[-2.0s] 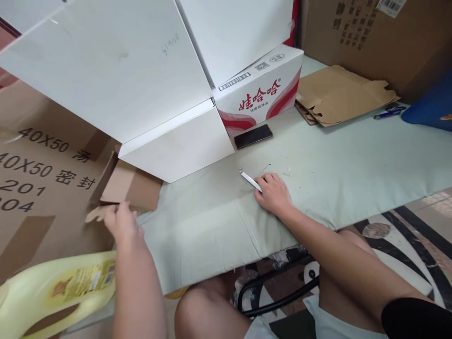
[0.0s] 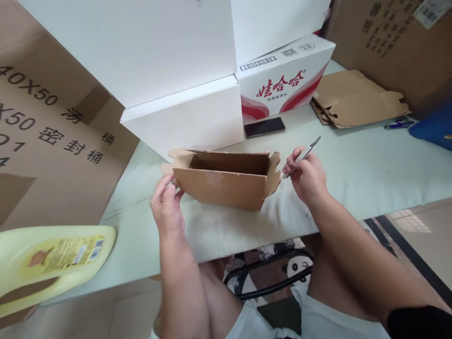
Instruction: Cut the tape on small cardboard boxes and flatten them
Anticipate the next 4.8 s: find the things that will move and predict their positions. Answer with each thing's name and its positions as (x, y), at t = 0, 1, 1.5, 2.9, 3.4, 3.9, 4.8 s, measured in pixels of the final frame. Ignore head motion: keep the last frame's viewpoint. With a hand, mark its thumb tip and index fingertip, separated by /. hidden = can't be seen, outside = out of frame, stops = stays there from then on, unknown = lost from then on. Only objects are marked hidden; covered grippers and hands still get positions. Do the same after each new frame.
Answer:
white utility knife: (302, 156) (296, 175) (292, 171) (285, 172) (284, 178) (284, 180) (277, 178)
left hand: (173, 183)/(173, 176) (169, 199)/(178, 194) (168, 205)/(180, 192) (185, 205)/(177, 187) (184, 200)/(173, 182) (190, 194)/(182, 187) (195, 192)/(187, 188)
right hand: (291, 166)/(294, 157) (284, 179)/(267, 165) (282, 174)/(270, 151) (282, 178)/(272, 154) (269, 183)/(266, 166) (265, 182)/(259, 168) (257, 191)/(265, 151)

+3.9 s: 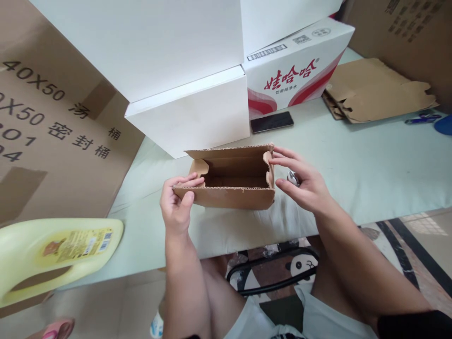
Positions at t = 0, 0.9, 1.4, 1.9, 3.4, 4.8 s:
small brown cardboard box: (230, 178) (230, 179) (236, 182) (228, 177) (257, 169) (254, 170)
white utility knife: (293, 178) (284, 176) (287, 175) (292, 168) (292, 169) (348, 135)
left hand: (193, 191)/(186, 183) (199, 188)/(191, 184) (203, 184)/(201, 173) (216, 201)/(198, 170) (242, 189)/(244, 197) (259, 209)/(257, 187)
right hand: (272, 180)/(265, 165) (263, 189)/(273, 147) (272, 178)/(263, 168) (277, 171)/(273, 149) (277, 175)/(271, 148) (314, 148)/(318, 135)

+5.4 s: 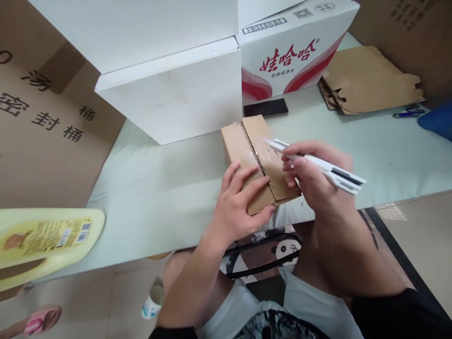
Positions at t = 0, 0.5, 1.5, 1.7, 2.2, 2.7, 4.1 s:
small brown cardboard box: (256, 160) (253, 162) (251, 163) (251, 162) (252, 162) (254, 163) (224, 185)
white utility knife: (318, 165) (293, 169) (287, 174) (288, 175) (299, 181) (310, 178) (332, 179)
left hand: (270, 205)/(266, 180) (271, 209)/(265, 179) (271, 209)/(266, 179) (271, 209)/(266, 179) (270, 210)/(263, 176) (270, 211)/(258, 172) (151, 191)/(148, 182)
right hand: (288, 157)/(285, 155) (274, 167)/(274, 159) (270, 170)/(268, 166) (271, 171)/(270, 168) (276, 176)/(277, 177) (283, 178)/(280, 185) (301, 174)/(282, 156)

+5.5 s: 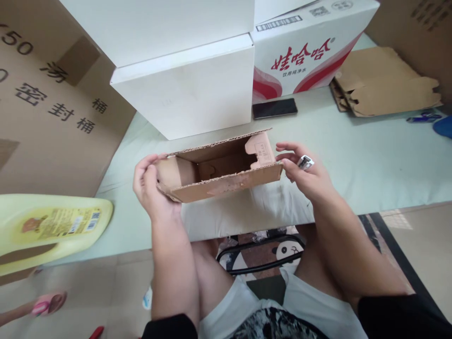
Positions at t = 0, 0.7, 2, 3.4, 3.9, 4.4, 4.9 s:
small brown cardboard box: (219, 169) hidden (232, 154) (227, 148) (236, 148) (240, 152) (228, 163)
white utility knife: (305, 163) (296, 156) hidden (297, 168) stops
right hand: (277, 159)/(273, 148) (279, 158)/(280, 154) (270, 176)/(277, 141) (296, 145)/(297, 131) (254, 190)/(247, 186) (246, 211)/(239, 210) (307, 150)/(310, 139)

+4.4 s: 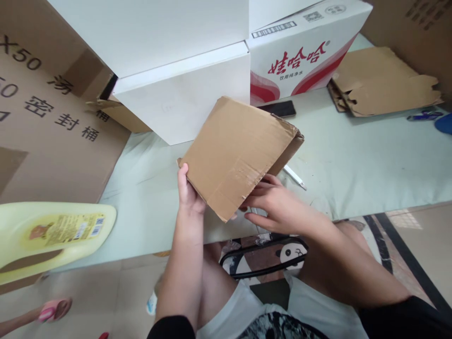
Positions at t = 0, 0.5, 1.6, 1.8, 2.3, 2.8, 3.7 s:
small brown cardboard box: (239, 155) (228, 166) (225, 153) (228, 149) (253, 176) (254, 167) (237, 156)
right hand: (247, 214)/(240, 214) (305, 152)/(307, 141) (280, 184)/(278, 145) (293, 170)/(293, 132) (329, 172)/(307, 163) (366, 152)/(360, 148) (276, 162)/(275, 159)

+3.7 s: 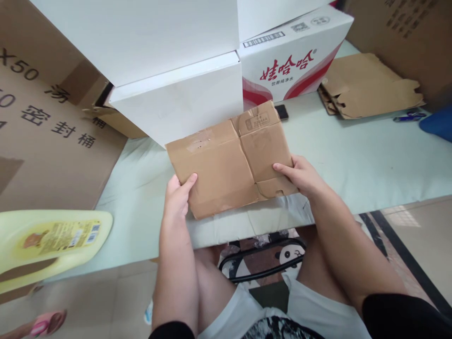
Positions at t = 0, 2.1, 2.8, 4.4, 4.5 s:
small brown cardboard box: (232, 160) (374, 81) stops
white utility knife: (285, 177) (285, 177) (248, 178) (258, 169) (259, 167)
small brown cardboard box: (117, 118) (117, 118) (117, 118) (128, 164) (135, 168)
left hand: (197, 173)/(190, 170) (190, 168)/(191, 171) (189, 172)/(189, 175) (113, 188)/(113, 187) (128, 188)/(131, 186)
right hand: (270, 165)/(269, 162) (337, 109)/(337, 110) (247, 176)/(249, 178) (246, 176)/(249, 175) (250, 172)/(251, 171)

